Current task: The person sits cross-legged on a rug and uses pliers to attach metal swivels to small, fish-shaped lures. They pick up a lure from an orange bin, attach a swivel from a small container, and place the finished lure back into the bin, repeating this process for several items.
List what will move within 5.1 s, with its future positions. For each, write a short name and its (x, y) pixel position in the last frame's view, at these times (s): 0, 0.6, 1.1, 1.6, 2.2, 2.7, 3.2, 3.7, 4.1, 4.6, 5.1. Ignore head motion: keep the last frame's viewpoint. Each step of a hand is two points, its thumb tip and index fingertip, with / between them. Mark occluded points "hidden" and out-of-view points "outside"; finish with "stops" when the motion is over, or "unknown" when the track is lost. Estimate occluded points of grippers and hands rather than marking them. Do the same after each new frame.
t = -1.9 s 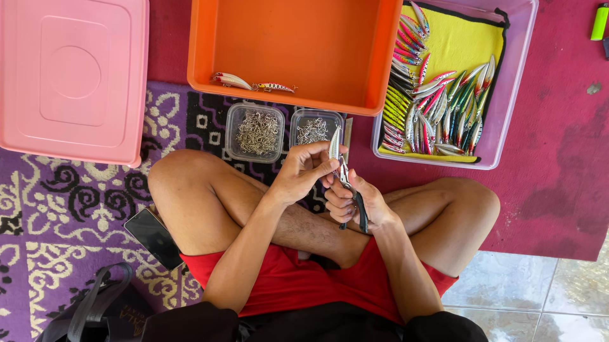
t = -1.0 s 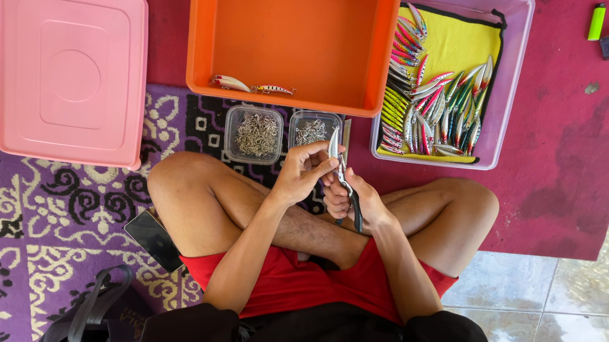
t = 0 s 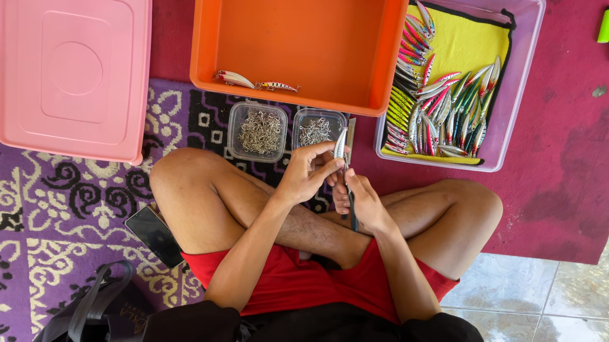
black-handled pliers: (350, 194) (354, 194) (349, 197) (352, 192) (352, 194) (353, 192) (355, 193) (347, 192) (355, 191) (351, 181) (358, 175)
silver-white fish lure: (340, 145) (339, 148) (341, 150) (337, 142) (340, 144) (342, 145) (341, 146) (339, 145) (338, 143) (272, 85) (241, 70)
left hand: (343, 162)/(348, 144) (342, 164)/(350, 153) (340, 164)/(344, 144) (341, 159)/(346, 142) (341, 161)/(345, 142) (343, 161)/(348, 143) (341, 162)/(348, 147) (339, 160)/(344, 141) (339, 160)/(345, 144) (259, 96)/(260, 90) (227, 75)/(236, 70)
right hand: (348, 166)/(340, 193) (353, 171)/(348, 198) (345, 168)/(342, 194) (352, 164)/(344, 192) (350, 166)/(345, 194) (352, 165)/(346, 193) (350, 170)/(349, 195) (336, 166)/(343, 191) (345, 179)/(341, 192) (339, 190)/(332, 177) (347, 178)/(338, 168)

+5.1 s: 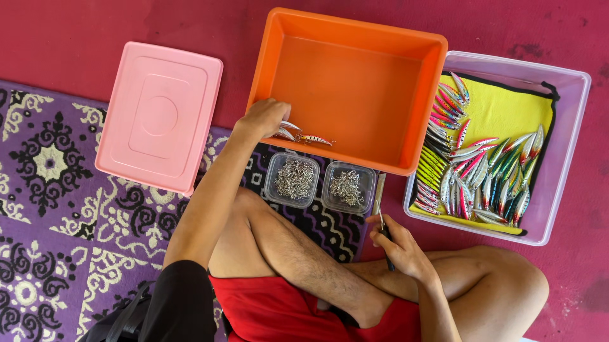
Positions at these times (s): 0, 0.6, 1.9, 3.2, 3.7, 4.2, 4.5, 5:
black-handled pliers: (384, 232) (390, 226) (473, 218) (447, 200) (374, 237) (372, 226) (374, 235) (383, 248)
silver fish lure with red markings: hidden hidden hidden (458, 182) (330, 188) (328, 187) (330, 179) (344, 213)
left hand: (276, 128)/(283, 124) (276, 116)/(285, 118) (276, 128)/(282, 127) (352, 170)/(353, 166) (333, 186)/(339, 186) (332, 182)/(339, 187) (331, 185)/(339, 190) (368, 231)/(355, 216)
right hand: (373, 234)/(366, 223) (382, 231)/(372, 218) (473, 202)/(459, 195) (412, 202)/(426, 199) (357, 231)/(364, 246) (360, 222)/(363, 234) (371, 226)/(362, 238) (379, 248)/(367, 250)

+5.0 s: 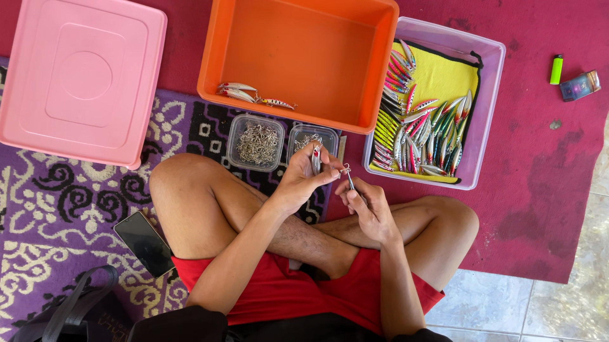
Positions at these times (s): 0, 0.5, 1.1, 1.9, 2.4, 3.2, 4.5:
black-handled pliers: (353, 190) (347, 189) (362, 185) (363, 187) (359, 193) (372, 192) (341, 204)
silver fish lure with red markings: (316, 159) (310, 160) (323, 177) (320, 166) (320, 166) (326, 171) (316, 168)
small metal swivel: (346, 168) (337, 163) (339, 183) (342, 178) (342, 175) (347, 181) (342, 182)
left hand: (340, 173)/(327, 161) (339, 172)/(329, 160) (334, 192)/(344, 158) (340, 183)/(342, 160) (343, 174)/(339, 155) (347, 184)/(345, 156) (341, 183)/(340, 158)
right hand: (350, 189)/(338, 195) (340, 188)/(335, 192) (342, 187)/(343, 171) (346, 181)/(350, 172) (342, 182)/(351, 171) (348, 182)/(354, 177) (344, 200)/(322, 215)

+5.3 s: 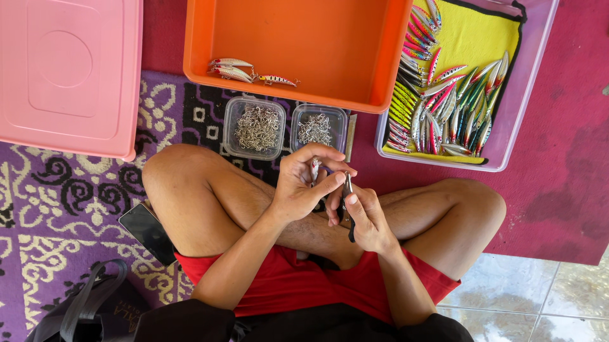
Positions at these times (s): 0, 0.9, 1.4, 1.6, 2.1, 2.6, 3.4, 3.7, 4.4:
silver fish lure with red markings: (315, 171) (312, 167) (306, 167) (306, 167) (307, 165) (306, 164) (306, 164) (306, 164) (305, 159)
small metal swivel: (347, 174) (345, 174) (346, 175) (345, 174) (347, 175) (346, 173) (347, 173) (346, 172) (353, 157)
left hand: (345, 176)/(342, 156) (342, 175)/(339, 147) (348, 180)/(342, 144) (344, 176)/(337, 143) (346, 175)/(345, 146) (345, 175)/(343, 145) (346, 175)/(343, 144) (344, 174)/(341, 144) (338, 159)/(334, 136)
right hand: (351, 194)/(330, 210) (353, 195)/(329, 215) (349, 196)/(324, 210) (349, 195)/(323, 209) (353, 193)/(328, 214) (353, 193)/(327, 212) (351, 192)/(326, 209) (351, 193)/(327, 209) (355, 181)/(332, 201)

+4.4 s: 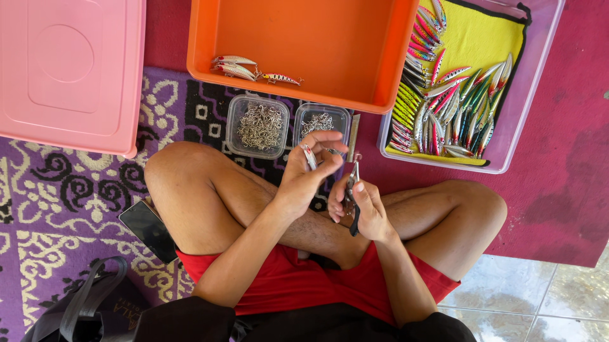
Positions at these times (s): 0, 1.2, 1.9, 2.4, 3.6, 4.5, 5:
black-handled pliers: (352, 194) (359, 181) (356, 183) (363, 187) (356, 176) (360, 186) (359, 184)
silver fish lure with red markings: (309, 158) (336, 156) (337, 161) (335, 163) (333, 156) (335, 159) (332, 161)
left hand: (343, 158)/(339, 136) (341, 155)/(353, 136) (347, 157)/(359, 144) (343, 157)/(355, 149) (338, 153)/(349, 133) (343, 156)/(354, 138) (345, 155)/(361, 148)
right hand: (359, 181)/(336, 200) (365, 164)/(343, 181) (355, 165)/(335, 185) (361, 166)/(350, 190) (347, 162)/(341, 178) (361, 163)/(349, 186) (362, 159)/(350, 182)

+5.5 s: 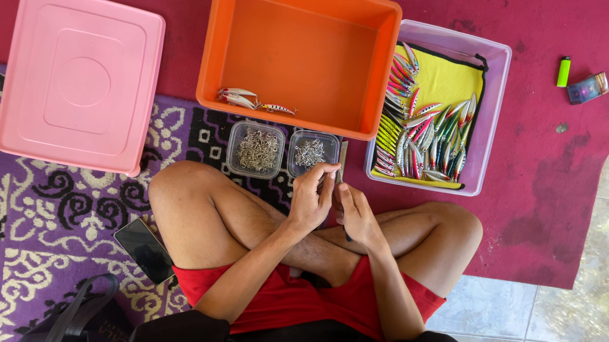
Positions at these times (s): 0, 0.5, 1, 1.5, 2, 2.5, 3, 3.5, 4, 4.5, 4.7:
silver fish lure with red markings: (324, 178) (321, 177) (323, 173) (321, 175) (322, 177) (309, 156) (242, 79) (243, 91) stops
left hand: (331, 173)/(342, 168) (332, 172)/(345, 167) (327, 168)/(337, 164) (328, 169)/(336, 163) (332, 170)/(334, 167) (312, 165)/(315, 157) (242, 82)/(249, 81) (242, 93)/(249, 92) stops
right hand: (343, 179)/(340, 205) (345, 179)/(338, 201) (337, 181)/(336, 201) (340, 182)/(333, 197) (341, 178)/(334, 198) (328, 190)/(330, 204) (331, 185)/(332, 198) (329, 183)/(329, 195) stops

